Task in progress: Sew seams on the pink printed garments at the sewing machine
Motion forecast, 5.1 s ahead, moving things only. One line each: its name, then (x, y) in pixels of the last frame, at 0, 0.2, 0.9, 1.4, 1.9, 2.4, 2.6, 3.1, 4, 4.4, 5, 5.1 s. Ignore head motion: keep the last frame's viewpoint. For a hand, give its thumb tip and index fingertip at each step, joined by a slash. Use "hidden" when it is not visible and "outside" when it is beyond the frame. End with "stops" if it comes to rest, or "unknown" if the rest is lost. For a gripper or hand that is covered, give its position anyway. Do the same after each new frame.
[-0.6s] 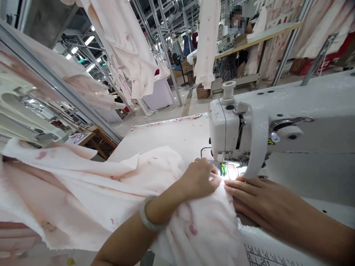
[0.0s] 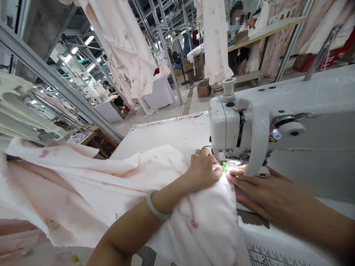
pink printed garment: (136, 185) (137, 183) (140, 190) (142, 189) (136, 184) (140, 186) (139, 188) (136, 186) (137, 185) (137, 186) (133, 179) (135, 178)
left hand: (216, 170)/(213, 170) (215, 169)/(212, 171) (229, 225)/(231, 215) (234, 213)/(232, 215) (227, 190)/(228, 192) (226, 222)/(229, 189) (206, 189)/(212, 192) (215, 179)/(213, 180) (220, 204)/(230, 199) (220, 204)/(234, 205) (216, 187)/(228, 188) (218, 184)/(224, 187)
right hand: (241, 190)/(231, 193) (239, 190)/(227, 184) (244, 251)/(248, 251) (248, 246)/(239, 248) (253, 215)/(229, 217) (246, 248)/(232, 246) (248, 245)/(238, 246) (236, 203)/(215, 187) (243, 230)/(230, 230) (243, 230)/(232, 231) (251, 210)/(226, 207) (251, 209)/(225, 208)

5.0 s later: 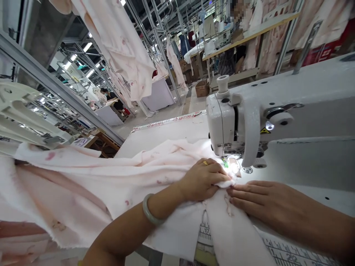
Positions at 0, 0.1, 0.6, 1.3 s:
left hand: (218, 183)/(229, 183) (220, 180)/(226, 183) (226, 183)/(231, 192) (226, 189)/(233, 194)
right hand: (252, 202)/(228, 201) (252, 201)/(227, 202) (239, 204)/(225, 209) (244, 203)/(227, 209)

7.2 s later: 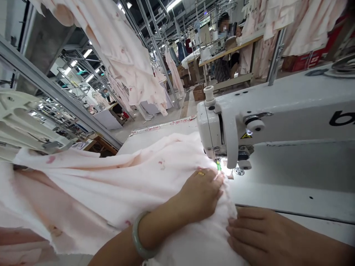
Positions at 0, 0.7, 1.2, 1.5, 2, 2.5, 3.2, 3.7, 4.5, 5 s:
pink printed garment: (139, 179) (142, 173) (140, 171) (140, 170) (142, 172) (139, 171) (140, 166) (139, 166) stops
left hand: (222, 189)/(225, 177) (215, 182)/(222, 177) (216, 184)/(224, 183) (218, 183)/(223, 184) (221, 180)/(227, 182) (214, 186)/(223, 183) (223, 196)/(215, 180) (208, 171)/(211, 176) (221, 179)/(216, 189) (221, 189)/(224, 187)
right hand: (241, 244)/(229, 252) (231, 206)/(223, 217) (231, 193)/(223, 205) (234, 199)/(219, 198) (234, 202)/(220, 199) (234, 194)/(225, 202) (230, 176)/(225, 179) (233, 177)/(224, 185) (233, 189)/(226, 195) (235, 192)/(233, 202)

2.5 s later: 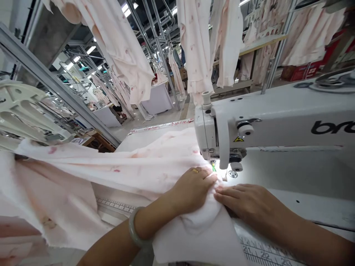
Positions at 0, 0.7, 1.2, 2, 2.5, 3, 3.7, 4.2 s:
left hand: (208, 186)/(217, 184) (216, 196)/(209, 181) (202, 171)/(205, 177) (215, 180)/(209, 189) (214, 189)/(217, 188) (213, 182)/(215, 186) (212, 176)/(212, 177) (210, 181)/(213, 183)
right hand: (226, 195)/(217, 203) (223, 177)/(218, 180) (225, 178)/(217, 186) (225, 189)/(218, 195) (227, 192)/(225, 202) (226, 183)/(216, 182) (227, 185)/(221, 189) (227, 182)/(221, 184)

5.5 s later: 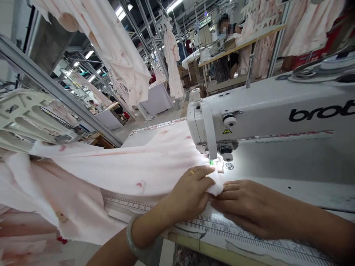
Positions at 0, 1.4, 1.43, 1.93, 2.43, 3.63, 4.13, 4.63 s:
pink printed garment: (133, 168) (134, 162) (134, 162) (134, 162) (133, 162) (132, 164) (134, 161) (135, 159)
left hand: (206, 190)/(215, 189) (208, 188)/(209, 188) (208, 187)/(210, 188) (214, 182)/(209, 188) (214, 187)/(207, 192) (212, 188)/(215, 189) (211, 180)/(215, 182) (208, 173)/(214, 172)
right hand: (223, 209)/(215, 216) (224, 186)/(219, 193) (223, 187)/(219, 195) (219, 194)/(221, 202) (221, 195)/(225, 203) (222, 181)/(212, 178) (222, 182)/(213, 175) unknown

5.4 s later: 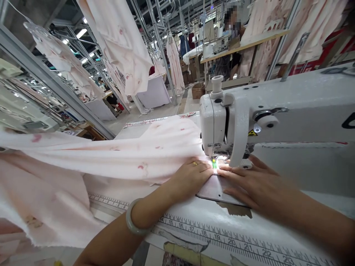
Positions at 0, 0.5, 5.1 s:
pink printed garment: (129, 155) (129, 152) (147, 140)
left hand: (208, 173)/(214, 172) (206, 170)/(210, 167) (114, 143)/(135, 135)

